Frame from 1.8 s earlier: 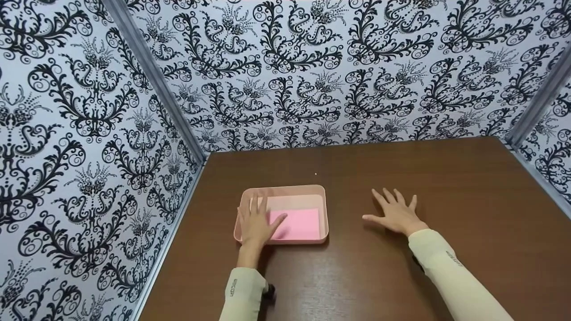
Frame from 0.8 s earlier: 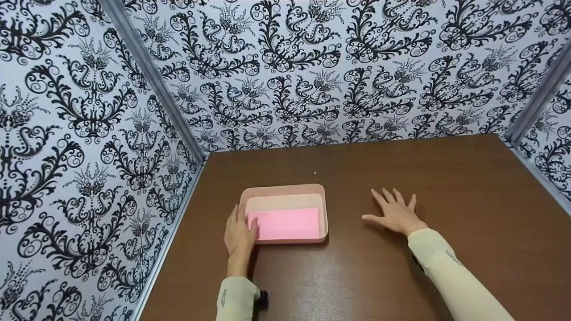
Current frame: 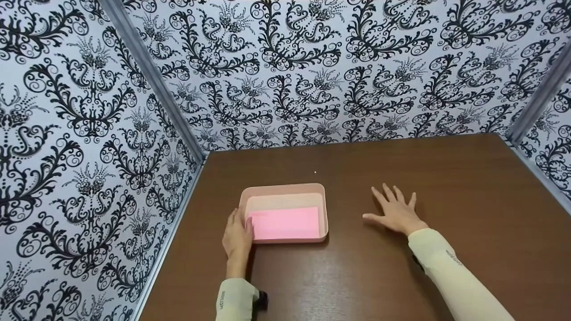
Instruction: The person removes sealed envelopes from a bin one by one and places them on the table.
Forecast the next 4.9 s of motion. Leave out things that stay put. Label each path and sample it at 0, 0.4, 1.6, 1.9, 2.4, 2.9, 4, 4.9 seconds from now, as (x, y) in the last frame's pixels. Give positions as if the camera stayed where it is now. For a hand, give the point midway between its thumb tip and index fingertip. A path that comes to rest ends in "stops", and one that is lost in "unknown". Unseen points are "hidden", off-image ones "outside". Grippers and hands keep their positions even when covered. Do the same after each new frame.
left hand: (247, 215) (244, 217) (243, 220) (243, 222) (247, 228) stops

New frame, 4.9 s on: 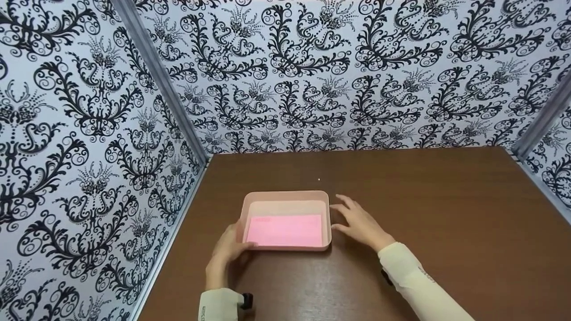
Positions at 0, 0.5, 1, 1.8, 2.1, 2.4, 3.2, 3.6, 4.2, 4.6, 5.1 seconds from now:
right hand: (332, 219) (328, 219) (324, 220) (316, 222) (314, 223) (311, 224) (307, 227) (307, 228) (306, 225) (310, 215) (316, 211)

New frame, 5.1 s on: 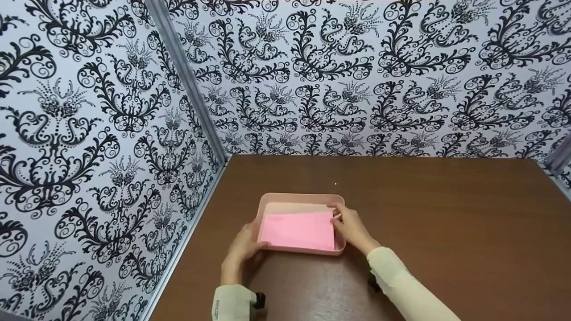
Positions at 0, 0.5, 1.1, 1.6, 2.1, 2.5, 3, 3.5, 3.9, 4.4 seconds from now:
pink envelope: (297, 231) (296, 231) (295, 230) (295, 229) (294, 229) (296, 228) (299, 222) (305, 209) (311, 196) (314, 186)
right hand: (331, 215) (330, 228) (330, 236) (331, 239) (332, 236) (335, 232) (336, 226) (343, 216) (348, 205) (350, 195)

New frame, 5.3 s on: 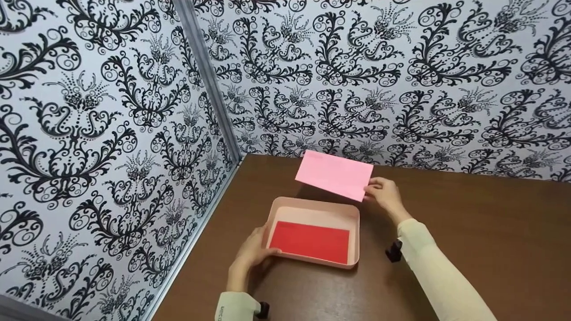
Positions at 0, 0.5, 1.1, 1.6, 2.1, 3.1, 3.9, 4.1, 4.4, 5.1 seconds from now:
pink envelope: (334, 175) (337, 181) (338, 186) (336, 187) stops
right hand: (366, 188) (367, 188) (368, 194) (370, 194) (373, 187) (380, 188) (375, 190) (369, 195) (364, 200) (348, 215)

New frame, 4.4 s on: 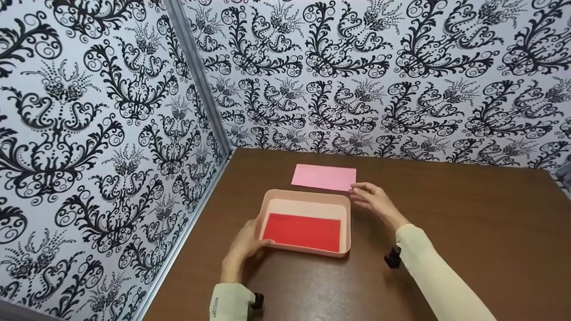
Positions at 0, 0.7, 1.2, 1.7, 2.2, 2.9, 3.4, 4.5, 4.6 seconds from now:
right hand: (355, 190) (340, 205) (334, 212) (331, 216) (331, 223) (330, 227) (330, 226) (334, 215) (336, 216)

